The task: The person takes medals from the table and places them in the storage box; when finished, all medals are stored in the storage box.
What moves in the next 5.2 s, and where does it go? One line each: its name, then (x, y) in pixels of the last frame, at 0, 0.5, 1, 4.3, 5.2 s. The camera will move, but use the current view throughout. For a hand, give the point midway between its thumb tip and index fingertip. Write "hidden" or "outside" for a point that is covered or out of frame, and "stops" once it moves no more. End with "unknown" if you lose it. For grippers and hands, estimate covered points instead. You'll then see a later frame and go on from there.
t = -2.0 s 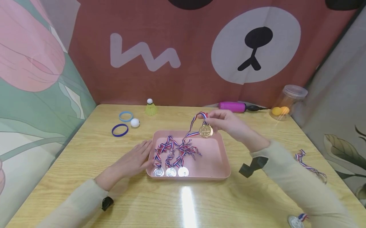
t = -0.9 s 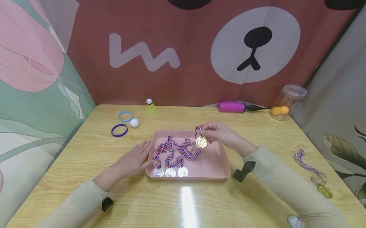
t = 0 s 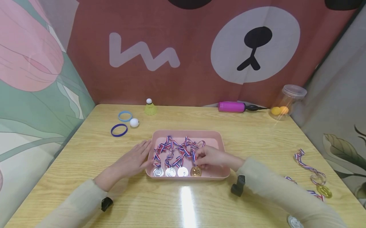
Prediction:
yellow-gold medal with striped ribbon: (324, 191) (324, 191) (324, 191) hidden (324, 165)

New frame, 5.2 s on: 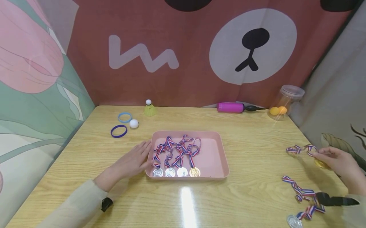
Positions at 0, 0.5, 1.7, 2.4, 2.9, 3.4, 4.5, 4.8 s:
yellow-gold medal with striped ribbon: (322, 163) (314, 142) (252, 126) (214, 125) (206, 149) (207, 168) (207, 173) (207, 173)
right hand: (317, 154) (315, 133) (252, 118) (213, 120) (207, 144) (207, 164) (208, 169) (216, 160)

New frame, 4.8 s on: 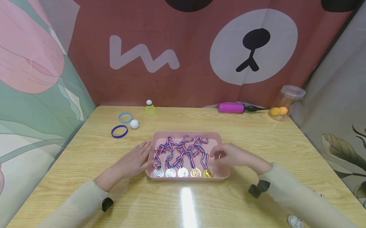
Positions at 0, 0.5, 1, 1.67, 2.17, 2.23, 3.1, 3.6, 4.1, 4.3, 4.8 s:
silver medal with striped ribbon: (295, 222) (295, 222) (295, 222) (295, 222) (293, 217) (292, 216) (289, 204) (289, 203) (280, 175) (278, 166) (268, 146)
right hand: (217, 161) (248, 156) (282, 170) unknown

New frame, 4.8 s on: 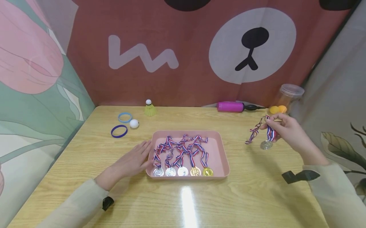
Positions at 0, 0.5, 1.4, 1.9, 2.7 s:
silver medal with striped ribbon: (266, 145) (251, 138) (224, 153) (220, 167) (218, 168)
right hand: (269, 123) (251, 116) (220, 134) (217, 149) (215, 153)

